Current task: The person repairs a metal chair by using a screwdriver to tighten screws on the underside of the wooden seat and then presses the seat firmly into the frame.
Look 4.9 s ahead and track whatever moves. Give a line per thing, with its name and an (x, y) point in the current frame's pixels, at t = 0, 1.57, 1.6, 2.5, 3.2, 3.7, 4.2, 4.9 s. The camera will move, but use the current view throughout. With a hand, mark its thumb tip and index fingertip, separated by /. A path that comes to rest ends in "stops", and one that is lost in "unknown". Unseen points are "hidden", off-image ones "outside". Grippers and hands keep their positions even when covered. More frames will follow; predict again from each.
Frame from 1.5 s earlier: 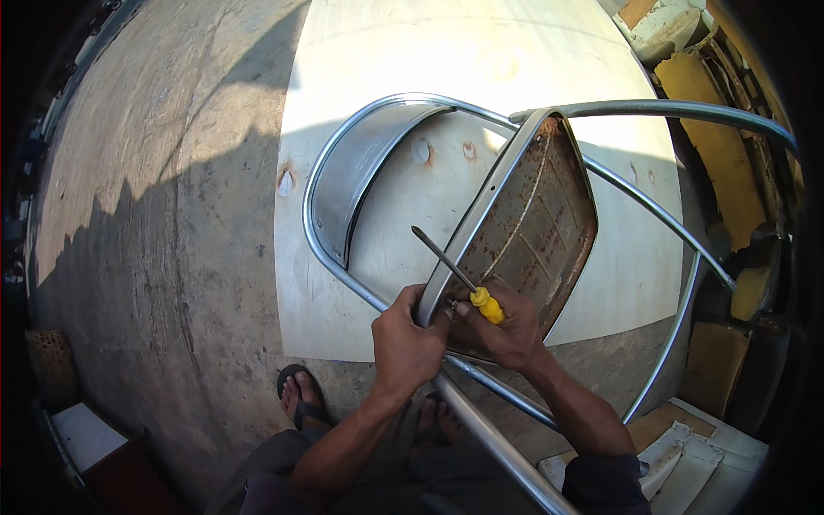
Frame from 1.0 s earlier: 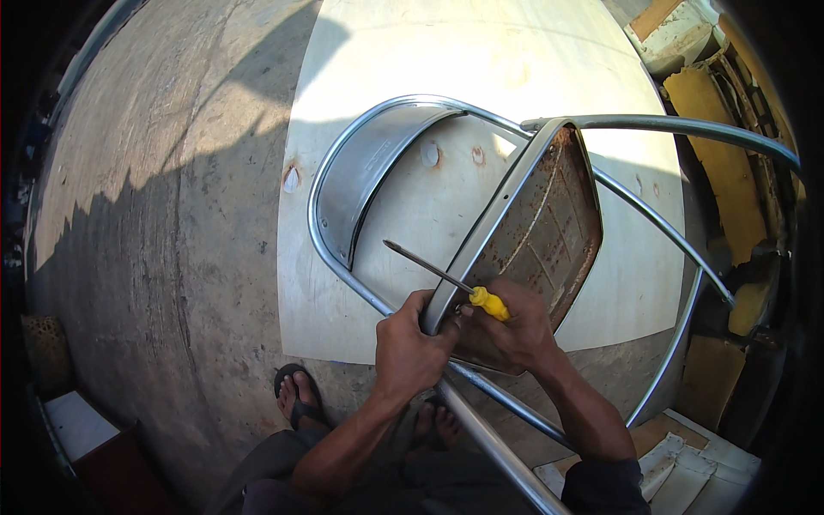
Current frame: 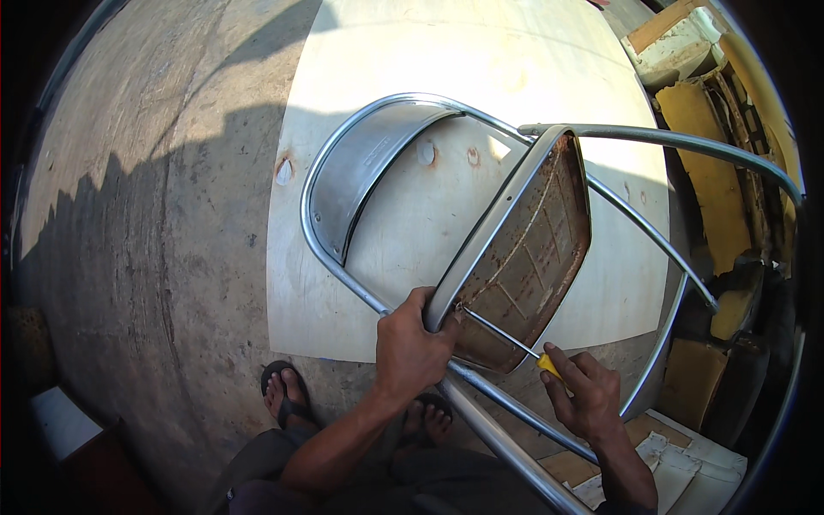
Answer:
left hand: (456, 315)/(437, 296) (453, 315)/(441, 295) (453, 315)/(441, 296) (450, 315)/(440, 294) (452, 313)/(442, 296) (450, 309)/(439, 292) (450, 308)/(438, 292) (419, 224)/(439, 239)
right hand: (550, 378)/(550, 345) (580, 383)/(554, 346) (578, 386)/(554, 348) (570, 393)/(561, 358) (568, 395)/(554, 372) (565, 380)/(564, 348) (558, 395)/(555, 356) (568, 393)/(550, 349)

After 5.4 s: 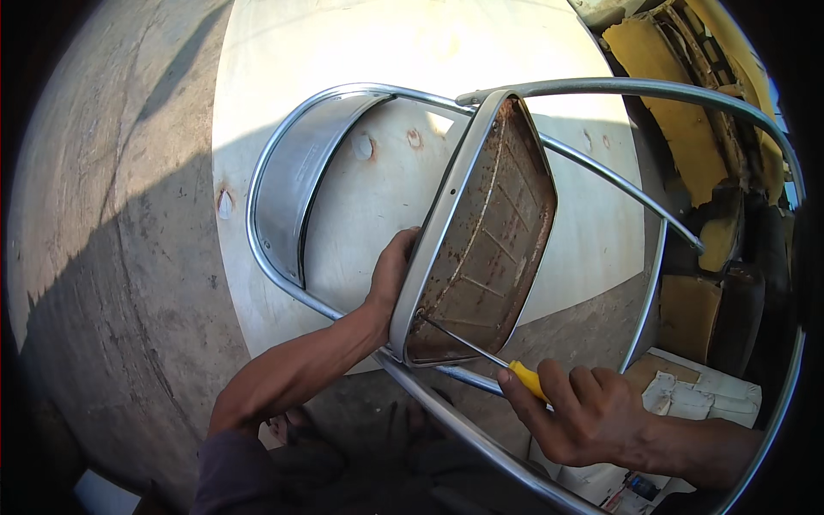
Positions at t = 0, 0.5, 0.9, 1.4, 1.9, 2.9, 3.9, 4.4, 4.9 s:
metal folding chair with black seat: (479, 232) (480, 238) (475, 234) (478, 231) (482, 230) (481, 231) (482, 228) (493, 226) (484, 251)
yellow-handled screwdriver: (500, 362) (504, 364) (504, 360) (491, 384) (505, 359) (507, 363) (506, 368) (497, 307) (459, 327)
left hand: (415, 234)/(445, 241) (412, 239)/(440, 243) (416, 233)/(448, 241) (410, 249)/(433, 251) (415, 237)/(439, 250) (418, 255)/(440, 263) (415, 244)/(432, 256) (416, 319)/(402, 296) (385, 285)/(404, 280)
right hand: (543, 394)/(518, 372) (537, 385)/(537, 344) (548, 393)/(510, 371) (512, 430)/(499, 381) (543, 403)/(522, 372) (536, 403)/(528, 359) (538, 386)/(512, 368) (472, 336)/(479, 314) (438, 346)/(439, 333)

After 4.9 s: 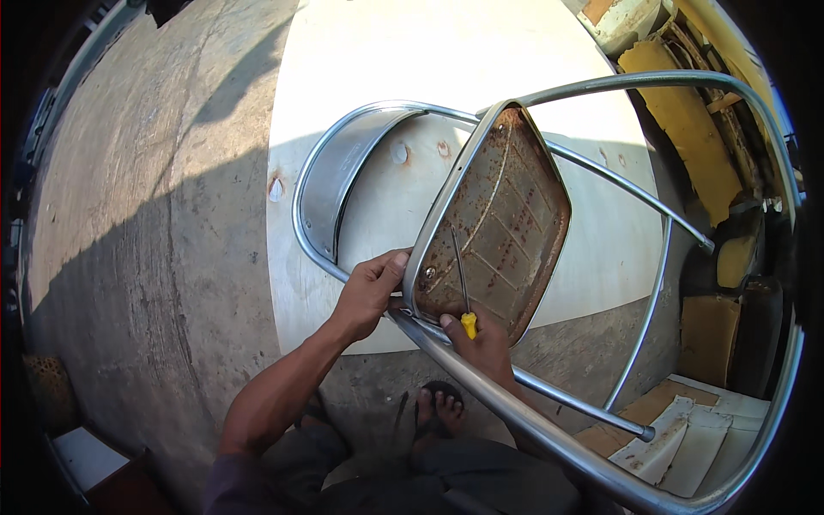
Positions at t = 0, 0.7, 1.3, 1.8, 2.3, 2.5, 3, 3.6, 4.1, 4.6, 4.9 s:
metal folding chair with black seat: (487, 225) (487, 225) (501, 228) (445, 145) (339, 8) (398, 23) (660, 187) (607, 146) (621, 134) (672, 158) hidden
yellow-handled screwdriver: (465, 296) (619, 349) hidden (746, 255) (680, 253) (635, 246) (622, 317) (537, 416) stops
left hand: (403, 253)/(422, 259) (316, 242)/(312, 236) (366, 262)/(374, 276) (212, 197)/(225, 223) unknown
right hand: (447, 320)/(450, 312) (579, 348)/(572, 343) unknown

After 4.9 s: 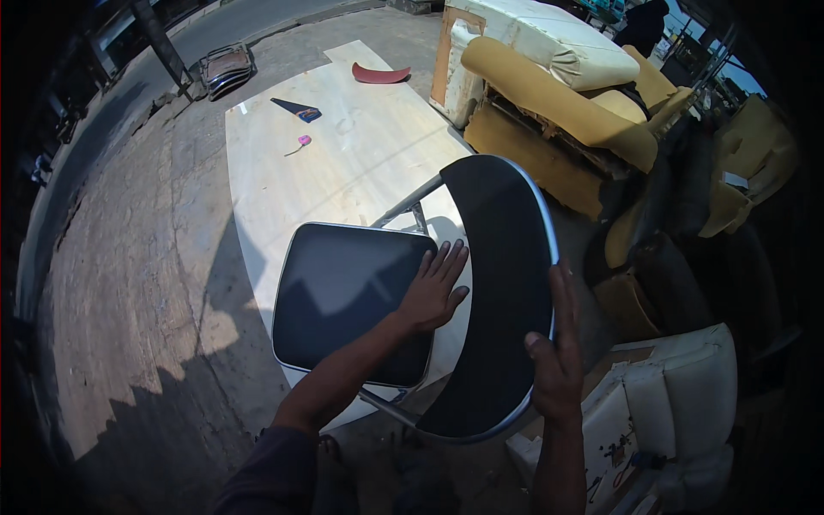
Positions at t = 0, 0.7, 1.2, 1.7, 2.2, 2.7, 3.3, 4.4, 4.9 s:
metal folding chair with black seat: (380, 299) (377, 307) (376, 306) (373, 301) (386, 323) stops
left hand: (466, 287)/(465, 251) (414, 345)/(421, 317) (416, 351)/(421, 325) (402, 345)/(409, 317) (180, 455)/(181, 449) outside outside outside unknown
right hand: (536, 339)/(558, 265) (556, 334)/(556, 291) (550, 333)/(549, 291) (540, 324)/(561, 284) outside outside outside unknown

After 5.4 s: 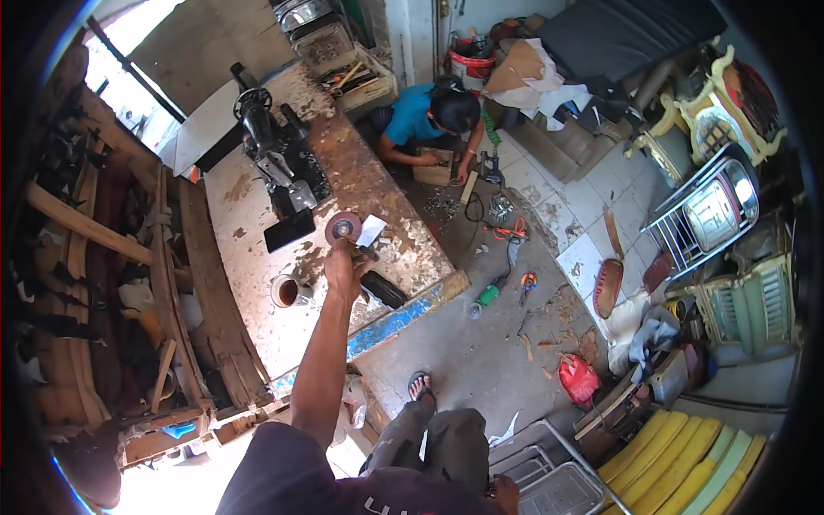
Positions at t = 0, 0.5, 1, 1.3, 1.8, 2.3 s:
left hand: (344, 236)/(355, 241) (393, 228)/(385, 213) (443, 336)/(442, 334) (433, 485)/(446, 486) outside outside
right hand: (490, 479)/(492, 473) (550, 414)/(545, 413) (548, 347)/(544, 348) (500, 340)/(497, 341) (455, 449)/(448, 445) unknown

